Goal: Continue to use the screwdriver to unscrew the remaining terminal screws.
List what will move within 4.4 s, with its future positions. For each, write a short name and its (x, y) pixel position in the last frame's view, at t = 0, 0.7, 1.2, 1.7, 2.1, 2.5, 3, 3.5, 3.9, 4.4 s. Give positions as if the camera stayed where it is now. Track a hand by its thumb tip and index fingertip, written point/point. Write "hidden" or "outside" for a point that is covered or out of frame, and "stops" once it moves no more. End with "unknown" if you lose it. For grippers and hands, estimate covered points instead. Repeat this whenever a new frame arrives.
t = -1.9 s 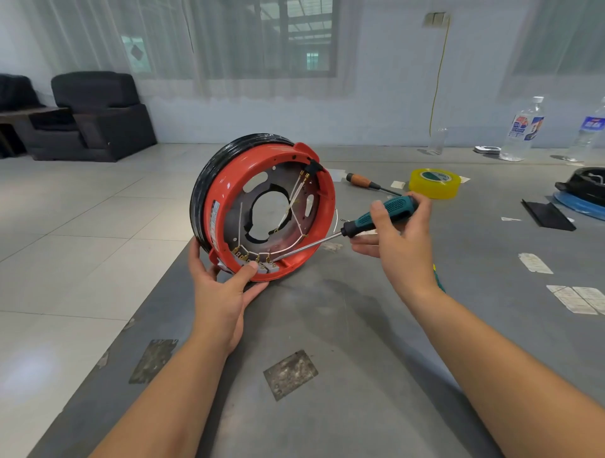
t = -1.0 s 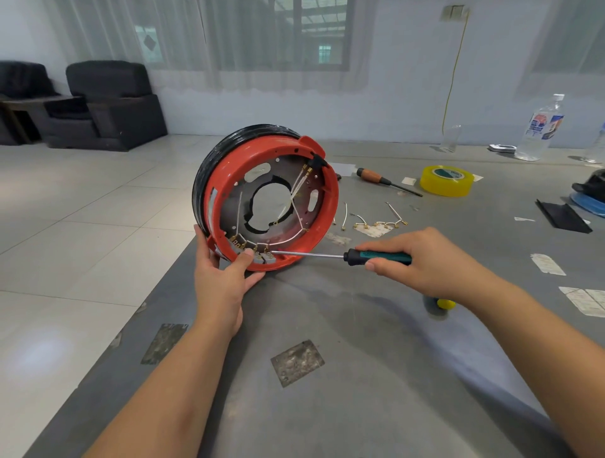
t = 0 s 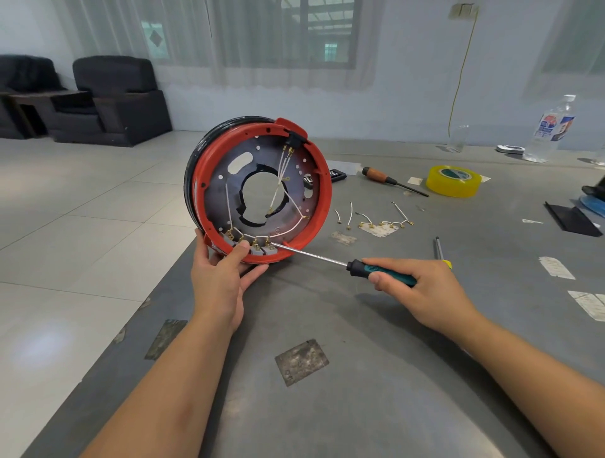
round red and black appliance housing: (259, 191) (269, 192) (272, 194) (265, 194) (270, 194) (274, 194) (258, 191) (247, 189) (264, 188) (260, 190)
teal and black screwdriver: (353, 267) (355, 268) (357, 269) (351, 268) (358, 270) (358, 272) (346, 275) (338, 273) (352, 269) (348, 273)
right hand: (374, 275)/(362, 260) (378, 277)/(367, 262) (378, 278)/(366, 258) (372, 283)/(361, 259) (377, 279)/(369, 262) (378, 279)/(365, 262) (368, 285)/(357, 263) (358, 287)/(346, 262) (372, 278)/(363, 258) (369, 286)/(360, 263)

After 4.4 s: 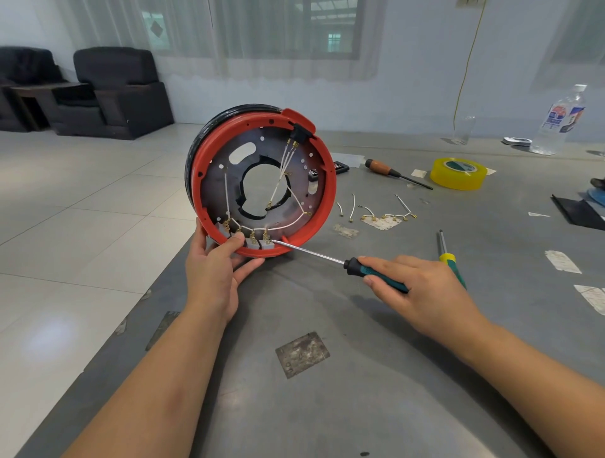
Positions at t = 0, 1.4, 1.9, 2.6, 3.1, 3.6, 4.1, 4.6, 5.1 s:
round red and black appliance housing: (261, 181) (274, 182) (283, 187) (282, 187) (276, 185) (272, 182) (261, 179) (255, 179) (250, 179)
teal and black screwdriver: (350, 265) (364, 260) (364, 262) (364, 262) (363, 262) (362, 262) (350, 265) (344, 267) (339, 269)
left hand: (241, 237)/(216, 214) (248, 236)/(226, 212) (249, 239)/(237, 221) (247, 239)/(240, 221) (244, 238)/(240, 224) (243, 238)/(240, 224) (238, 237)/(235, 225) (234, 234)/(228, 222) (234, 234)/(226, 223)
right hand: (371, 279)/(362, 256) (388, 271)/(377, 253) (388, 273)/(377, 253) (390, 272)/(380, 251) (386, 272)/(378, 252) (387, 274)/(376, 253) (373, 276)/(364, 255) (365, 281)/(358, 257) (361, 287)/(353, 260)

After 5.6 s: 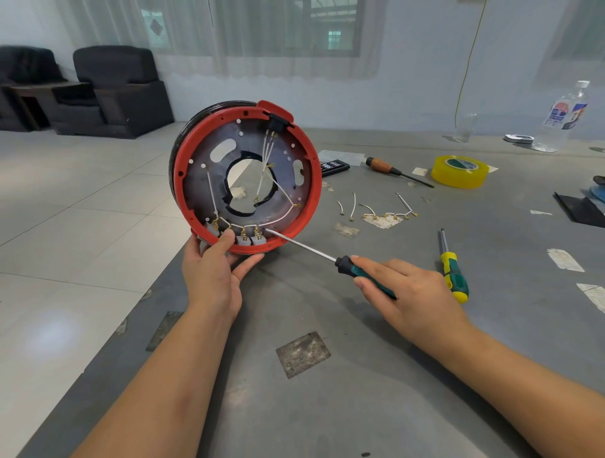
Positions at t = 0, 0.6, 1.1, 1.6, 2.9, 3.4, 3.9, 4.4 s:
round red and black appliance housing: (246, 178) (262, 177) (265, 176) (276, 181) (272, 183) (275, 182) (282, 183) (277, 183)
teal and black screwdriver: (341, 263) (338, 268) (340, 267) (345, 268) (351, 265) (356, 269) stops
left hand: (232, 235)/(219, 222) (242, 238)/(225, 222) (244, 239)/(228, 220) (247, 239)/(236, 222) stops
right hand: (362, 279)/(355, 254) (361, 281)/(353, 256) (362, 280)/(353, 254) (360, 272)/(351, 265) (366, 277)/(361, 257) (373, 273)/(363, 259) stops

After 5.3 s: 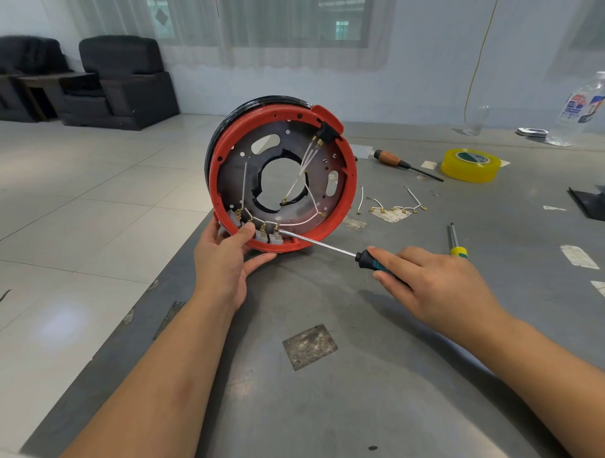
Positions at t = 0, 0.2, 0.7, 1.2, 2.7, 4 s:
teal and black screwdriver: (362, 258) (357, 258) (362, 261) (364, 260) (364, 257) (356, 276)
right hand: (382, 272)/(372, 250) (376, 268)/(368, 247) (380, 271)/(372, 251) (383, 271)/(372, 249) (385, 268)/(375, 251) (362, 288)/(358, 273)

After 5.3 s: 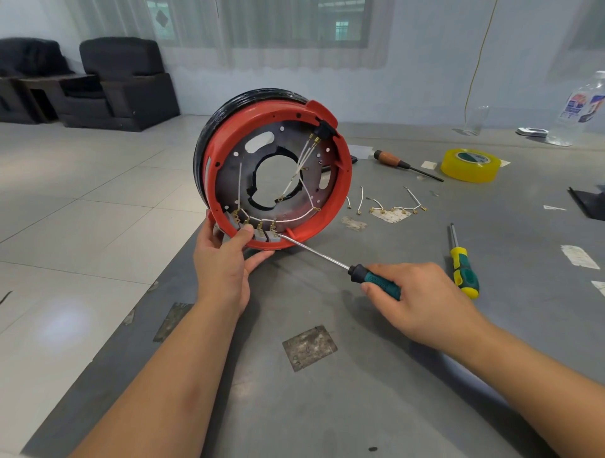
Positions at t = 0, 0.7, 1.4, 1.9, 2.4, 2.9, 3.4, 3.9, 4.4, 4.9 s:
round red and black appliance housing: (273, 169) (265, 165) (270, 166) (278, 169) (279, 169) (294, 177) (292, 176) (293, 177) (288, 174) (285, 175)
left hand: (250, 230)/(230, 207) (249, 228)/(229, 212) (255, 232)/(231, 213) (263, 240)/(244, 212) (260, 239)/(249, 213) (265, 240)/(254, 215) (265, 239)/(258, 221) (266, 237)/(260, 222) (264, 236)/(257, 222) (264, 238)/(257, 226)
right hand: (364, 280)/(360, 271) (359, 285)/(355, 272) (360, 280)/(356, 270) (366, 281)/(360, 269) (369, 278)/(366, 284) (377, 279)/(366, 275) (373, 281)/(364, 284) (376, 279)/(367, 279) (376, 281)/(364, 265) (377, 278)/(367, 270)

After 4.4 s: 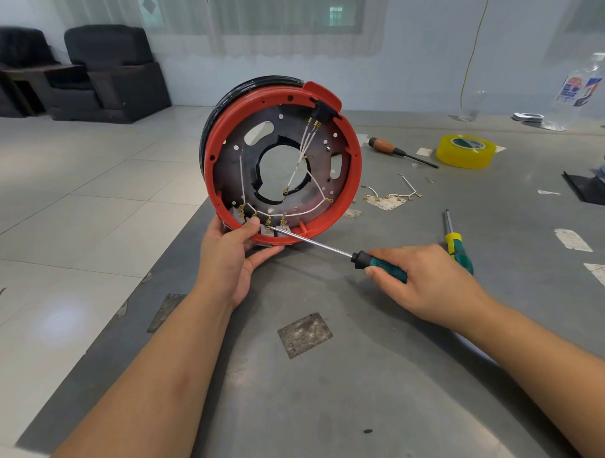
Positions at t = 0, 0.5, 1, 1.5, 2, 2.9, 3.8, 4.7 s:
teal and black screwdriver: (357, 259) (358, 259) (360, 257) (361, 257) (363, 257) (357, 254) (372, 252) (371, 256)
right hand: (371, 266)/(358, 252) (371, 264)/(362, 257) (372, 257)/(367, 270) (372, 259)/(365, 259) (374, 259)/(368, 259) (371, 260)/(363, 247) (386, 258)/(377, 251) (385, 261)/(373, 247)

